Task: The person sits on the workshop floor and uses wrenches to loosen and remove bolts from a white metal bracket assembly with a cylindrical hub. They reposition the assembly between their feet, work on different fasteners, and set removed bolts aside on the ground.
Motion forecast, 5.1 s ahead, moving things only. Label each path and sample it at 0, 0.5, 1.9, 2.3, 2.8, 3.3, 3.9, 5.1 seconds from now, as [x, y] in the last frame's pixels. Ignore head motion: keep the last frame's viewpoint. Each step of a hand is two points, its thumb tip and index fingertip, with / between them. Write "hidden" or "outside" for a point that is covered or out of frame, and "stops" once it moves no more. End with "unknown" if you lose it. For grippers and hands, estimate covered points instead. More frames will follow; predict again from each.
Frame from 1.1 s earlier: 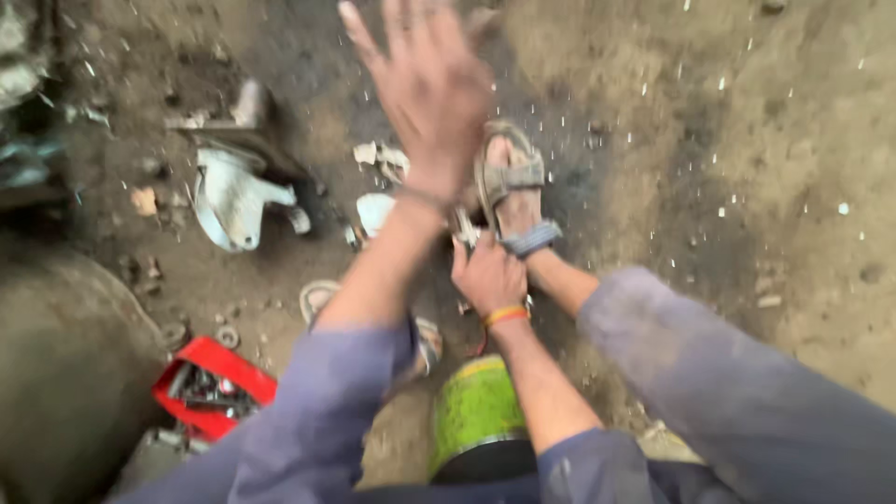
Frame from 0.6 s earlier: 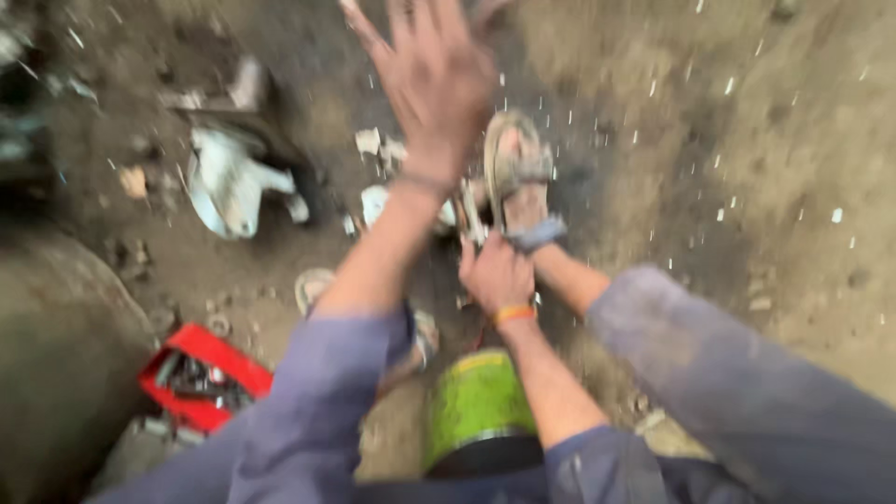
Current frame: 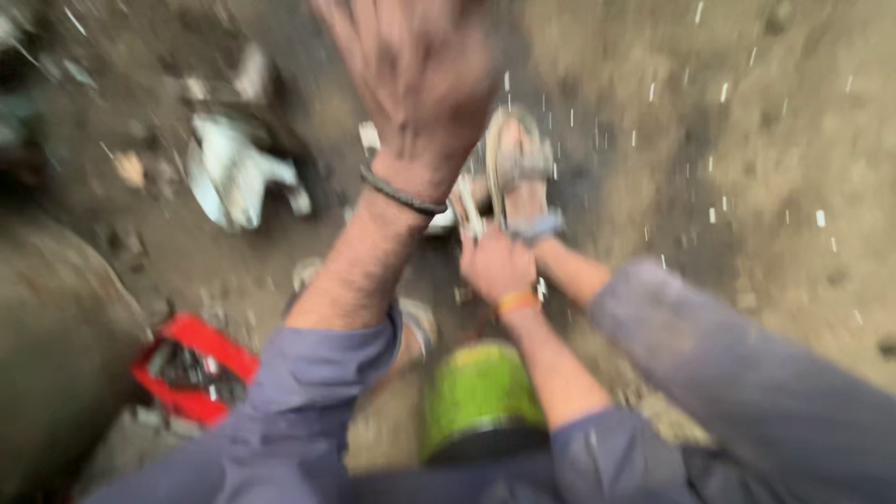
white metal bracket assembly with hub: [438, 217] [438, 217] [438, 217] [420, 198] [421, 199] [390, 221] [409, 231] [409, 231]
offset ring wrench: hidden [415, 123] [291, 245] [466, 246] [468, 237] [439, 251] [448, 241] [455, 252]
straight steel wrench: [470, 214] [473, 205] [449, 207] [480, 196] [485, 195] [443, 218] [448, 233] [462, 232]
left hand: [471, 47]/[438, 28] [437, 136]/[369, 111] [320, 264]/[362, 274] [445, 260]/[468, 267] [457, 245]/[484, 259] [431, 253]/[452, 266] [440, 250]/[458, 256] [450, 258]/[451, 263]
right hand: [467, 240]/[490, 241] [468, 234]/[489, 238] [463, 229]/[460, 238] [496, 214]/[487, 220] [503, 208]/[495, 223] [444, 232]/[456, 241] [450, 245]/[456, 246] [461, 253]/[476, 271]

